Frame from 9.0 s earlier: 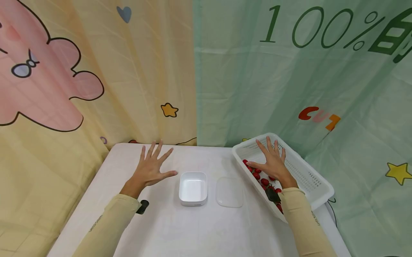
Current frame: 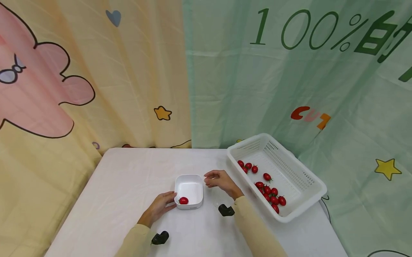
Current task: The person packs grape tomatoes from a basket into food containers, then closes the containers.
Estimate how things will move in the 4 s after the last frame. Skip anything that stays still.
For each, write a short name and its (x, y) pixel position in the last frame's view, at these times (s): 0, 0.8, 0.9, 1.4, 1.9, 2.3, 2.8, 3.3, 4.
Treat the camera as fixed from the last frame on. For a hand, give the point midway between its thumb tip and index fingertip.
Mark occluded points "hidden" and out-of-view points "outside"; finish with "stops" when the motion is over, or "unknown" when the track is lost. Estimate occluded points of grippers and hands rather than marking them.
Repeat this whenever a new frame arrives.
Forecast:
right hand: (204, 179) (224, 170) (226, 169) (236, 166) (243, 166) (249, 167) (253, 174) (255, 180) (253, 184)

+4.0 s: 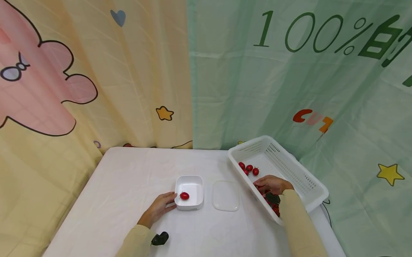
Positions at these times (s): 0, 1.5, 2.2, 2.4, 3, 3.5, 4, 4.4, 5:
red grape tomato: (260, 188) (260, 189) (257, 183) (256, 182) (254, 179) (253, 175) (250, 172) (244, 172) (234, 176)
right hand: (253, 187) (254, 188) (253, 184) (252, 183) (252, 179) (251, 175) (248, 172) (243, 170) (232, 174)

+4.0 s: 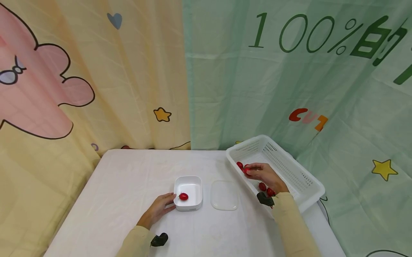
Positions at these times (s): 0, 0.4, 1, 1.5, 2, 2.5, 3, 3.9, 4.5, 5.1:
red grape tomato: (247, 171) (242, 170) (232, 174) (224, 179) (215, 183) (210, 184) (206, 183) (181, 203) stops
right hand: (246, 171) (240, 169) (230, 173) (221, 178) (212, 181) (207, 182) (204, 181) (196, 188) (209, 180) (226, 174)

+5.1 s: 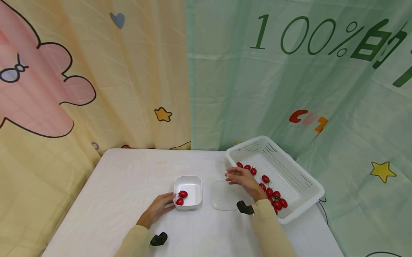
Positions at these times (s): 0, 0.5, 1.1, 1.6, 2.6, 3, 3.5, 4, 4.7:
right hand: (226, 174) (239, 171) (249, 173) (256, 178) (258, 186) (258, 189) (257, 192) stops

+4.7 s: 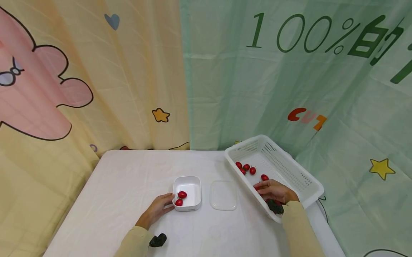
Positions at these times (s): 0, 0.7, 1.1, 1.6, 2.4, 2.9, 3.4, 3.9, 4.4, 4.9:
red grape tomato: (259, 188) (257, 185) (256, 183) (255, 181) (249, 176) (241, 175) (230, 175) (218, 178) (208, 180) (200, 186)
right hand: (254, 192) (253, 185) (253, 183) (252, 181) (247, 175) (240, 174) (229, 175) (217, 177) (206, 179) (198, 185)

